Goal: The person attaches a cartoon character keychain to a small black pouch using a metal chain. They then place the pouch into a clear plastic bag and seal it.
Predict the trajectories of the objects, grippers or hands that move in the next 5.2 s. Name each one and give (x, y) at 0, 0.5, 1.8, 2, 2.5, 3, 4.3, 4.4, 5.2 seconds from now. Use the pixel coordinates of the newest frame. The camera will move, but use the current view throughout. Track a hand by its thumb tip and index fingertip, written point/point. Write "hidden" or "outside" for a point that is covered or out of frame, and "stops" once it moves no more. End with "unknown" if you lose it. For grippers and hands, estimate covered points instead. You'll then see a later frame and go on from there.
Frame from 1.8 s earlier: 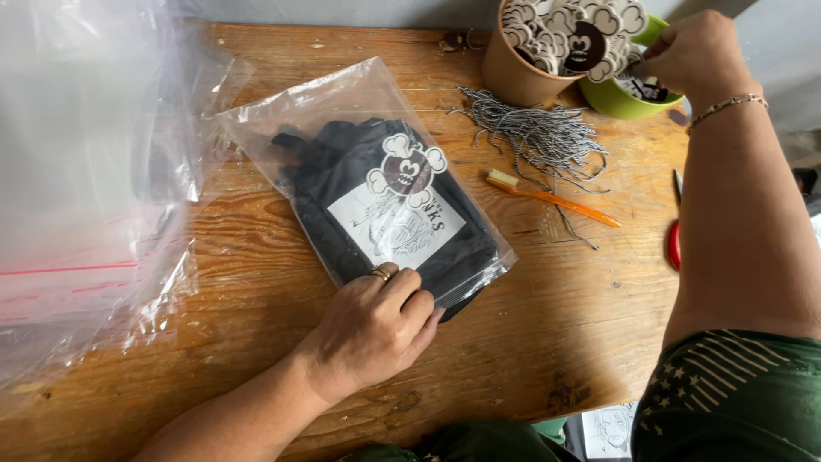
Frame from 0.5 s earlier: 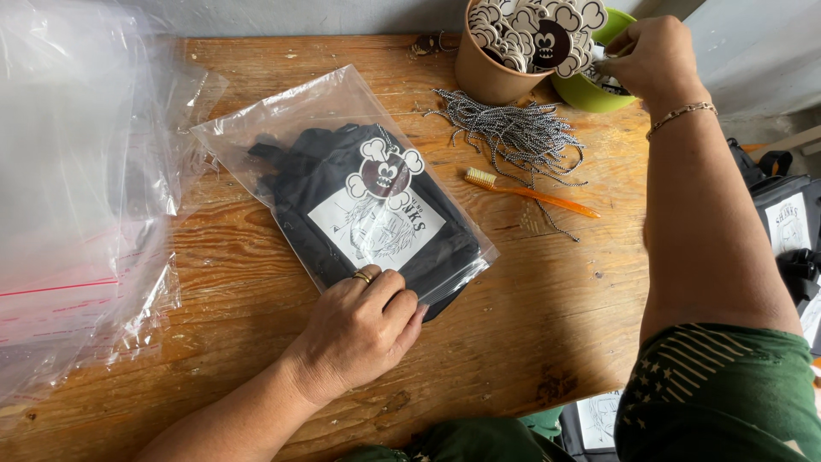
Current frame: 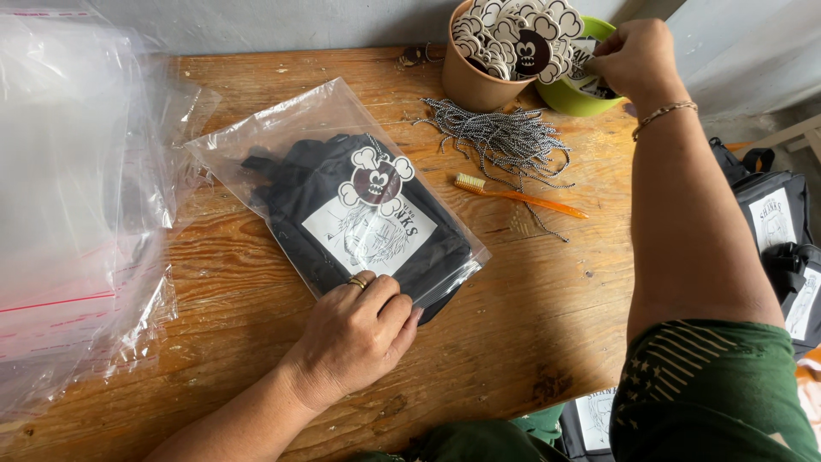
clear plastic zip bag: (339, 201) (338, 204) (340, 240) (344, 235) (343, 248) (362, 262) (358, 264) (358, 268) (326, 209)
black pouch with white label and skull keychain: (362, 227) (362, 229) (346, 246) (351, 242) (350, 254) (360, 256) (359, 257) (361, 260) (332, 195)
white NAWRI sticker: (581, 59) (596, 47) (373, 270) (360, 282) (361, 301) (335, 256) (321, 256) (322, 258) (290, 177)
left hand: (418, 306)/(398, 317) (416, 308)/(397, 321) (419, 329)/(403, 337) (427, 337)/(408, 347) (425, 355)/(428, 357) (435, 377)/(432, 399) (419, 370)/(404, 360) (416, 367)/(401, 354) (352, 308)/(348, 243)
right hand: (587, 65)/(596, 58) (600, 53)/(612, 52) (428, 339)/(434, 334) (434, 334)/(426, 326) (408, 395)/(396, 339) (393, 315)/(359, 278) (423, 416)/(434, 384) (421, 375)/(427, 328) (399, 283)/(398, 250)

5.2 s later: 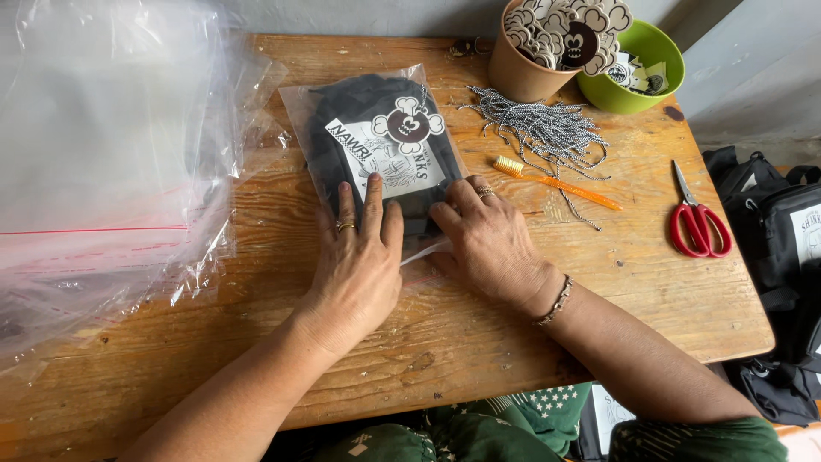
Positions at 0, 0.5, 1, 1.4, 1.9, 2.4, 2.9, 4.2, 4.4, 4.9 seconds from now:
black pouch with white label and skull keychain: (382, 160) (379, 154) (384, 148) (383, 153) (383, 151) (373, 145) (377, 145) (381, 142) (384, 151) (383, 152)
white NAWRI sticker: (348, 140) (348, 131) (352, 124) (351, 128) (353, 128) (341, 124) (339, 124) (347, 125) (349, 130) (348, 133)
left hand: (390, 269)/(393, 207) (364, 261)/(390, 211) (364, 248)/(376, 228) (363, 269)/(359, 263) (391, 268)/(400, 207) (404, 283)/(398, 204) (398, 269)/(380, 260) (434, 228)/(446, 197) (450, 214)/(462, 175) (453, 230)/(459, 171)
right hand: (436, 250)/(439, 217) (452, 249)/(424, 207) (455, 251)/(458, 246) (454, 271)/(460, 265) (430, 261)/(419, 212) (428, 261)/(412, 201) (450, 240)/(487, 239) (468, 231)/(471, 223) (476, 235)/(483, 230) (489, 248)/(492, 240)

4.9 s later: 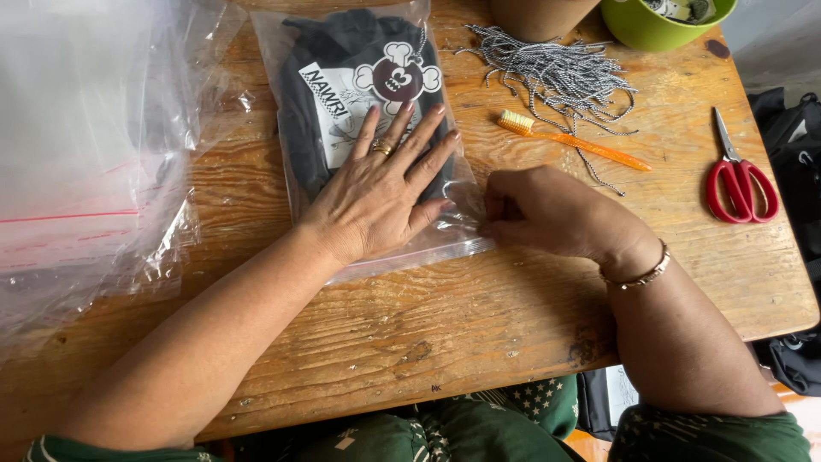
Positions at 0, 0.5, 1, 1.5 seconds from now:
left hand: (451, 204)/(458, 133) (375, 270)/(361, 280) (353, 260)/(349, 281) (344, 263)/(338, 280)
right hand: (494, 222)/(497, 213) (420, 274)/(404, 248) (415, 266)/(409, 257) (387, 275)/(397, 244)

